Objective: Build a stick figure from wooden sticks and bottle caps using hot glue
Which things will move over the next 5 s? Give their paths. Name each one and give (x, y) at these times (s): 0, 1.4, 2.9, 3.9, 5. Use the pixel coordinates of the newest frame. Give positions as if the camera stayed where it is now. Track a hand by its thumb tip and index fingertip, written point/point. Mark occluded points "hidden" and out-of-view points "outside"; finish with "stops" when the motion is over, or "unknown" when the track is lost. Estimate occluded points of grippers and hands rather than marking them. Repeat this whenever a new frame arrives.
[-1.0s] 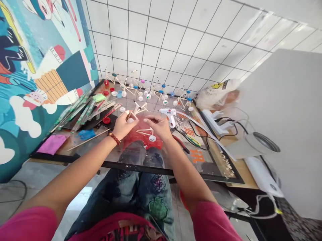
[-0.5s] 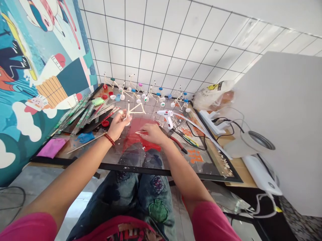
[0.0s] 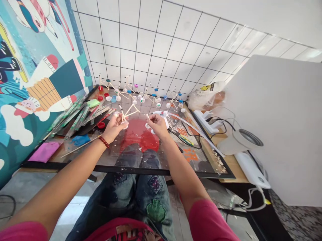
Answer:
triangular wooden stick frame with one white cap: (129, 112) (132, 123) (130, 124) (129, 126) (128, 127)
wooden axle with two white bottle caps: (148, 123) (148, 130) (146, 132) (147, 130) (145, 135)
left hand: (129, 124)/(123, 117) (133, 136)/(132, 121) (130, 126)/(126, 130) (132, 129)/(124, 132) (131, 130)/(126, 131)
right hand: (146, 120)/(149, 120) (142, 123)/(143, 122) (141, 127)/(137, 124) (142, 123)/(144, 123) (138, 131)/(138, 129)

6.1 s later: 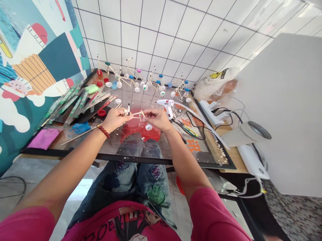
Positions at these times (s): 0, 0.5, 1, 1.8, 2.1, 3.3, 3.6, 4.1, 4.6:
triangular wooden stick frame with one white cap: (131, 114) (131, 115) (131, 116) (131, 116) (131, 115) (131, 114) (128, 112) (124, 111) (118, 108)
left hand: (134, 117)/(131, 118) (135, 119)/(132, 119) (135, 119)/(129, 121) (136, 120)/(133, 120) (135, 119)/(132, 120) (134, 118)/(131, 117) (131, 115)/(129, 113) (128, 108)/(123, 107) (109, 97)/(110, 99)
right hand: (141, 121)/(141, 115) (141, 122)/(142, 115) (140, 123)/(139, 111) (141, 123)/(140, 116) (141, 124)/(140, 117) (145, 117)/(144, 116) (147, 116)/(145, 116) (147, 119)/(144, 120) (144, 119)/(141, 119)

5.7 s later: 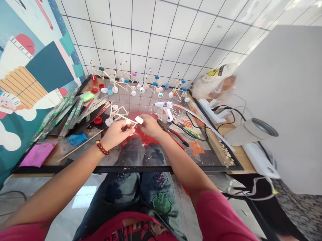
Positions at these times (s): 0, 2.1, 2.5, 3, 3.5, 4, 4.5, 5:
wooden axle with two white bottle caps: (136, 123) (111, 112) (132, 127) (132, 125) stops
white hot glue gun: (166, 107) (166, 107) (165, 107) (161, 109) (154, 115) (148, 114) (148, 114) (146, 112)
left hand: (136, 130)/(136, 128) (113, 102)/(112, 105) (135, 123)/(136, 121) (133, 137)/(133, 116) stops
right hand: (139, 125)/(137, 125) (147, 122)/(145, 121) (165, 114)/(168, 113) (160, 114)/(160, 115) (157, 124)/(156, 124) stops

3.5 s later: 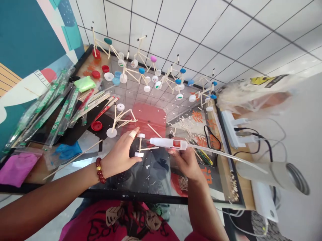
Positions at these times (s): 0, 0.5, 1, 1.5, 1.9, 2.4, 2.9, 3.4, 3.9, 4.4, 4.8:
short wooden stick: (154, 131) (154, 131) (154, 131) (154, 131) (154, 131) (154, 131) (154, 131) (154, 131) (151, 144) (153, 157) (153, 157)
white hot glue gun: (171, 144) (164, 142) (164, 143) (164, 143) (167, 142) (172, 117) (168, 116) stops
left hand: (139, 155)/(140, 128) (139, 156)/(141, 129) (139, 156)/(141, 129) (140, 156)/(142, 129) (139, 156)/(141, 129) (139, 156)/(140, 127) (138, 155)/(140, 129) (141, 156)/(140, 129) (138, 149)/(138, 153) (144, 167)/(144, 171) (142, 167)/(143, 169)
right hand: (170, 150)/(168, 146) (166, 150)/(166, 142) (166, 149)/(166, 142) (166, 149)/(167, 143) (168, 147)/(167, 143) (166, 122)/(167, 119) (173, 136)/(172, 134) (153, 130)/(154, 132) (151, 145)/(156, 144) (156, 154)/(159, 151) (148, 164)/(149, 158)

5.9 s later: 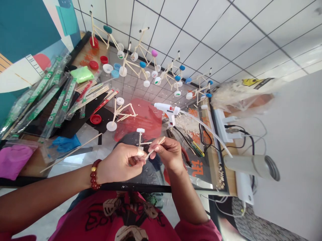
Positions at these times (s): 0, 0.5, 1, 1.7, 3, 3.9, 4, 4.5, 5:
short wooden stick: (155, 148) (152, 149) (153, 148) (155, 148) (152, 133) (149, 135) stops
left hand: (144, 161)/(144, 168) (145, 161)/(144, 169) (143, 162)/(142, 165) (147, 157)/(141, 165) (140, 143)/(144, 142) (140, 153)/(141, 120) (139, 151)/(140, 118) stops
right hand: (154, 146)/(153, 150) (149, 146)/(150, 150) (152, 147)/(150, 148) (152, 148)/(152, 149) (157, 135)/(153, 138) (154, 135)/(151, 138) (153, 136)/(150, 138) stops

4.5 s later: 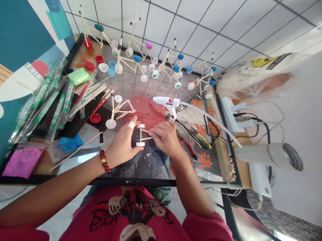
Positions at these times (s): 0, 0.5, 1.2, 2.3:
wooden axle with two white bottle caps: (141, 135) (141, 135) (141, 134) (144, 143)
left hand: (141, 145)/(139, 115) (141, 145)/(140, 115) (141, 145)/(139, 115) (151, 193)/(158, 203)
right hand: (151, 132)/(149, 134) (151, 131)/(149, 134) (163, 129)/(157, 127) (183, 183)/(180, 186)

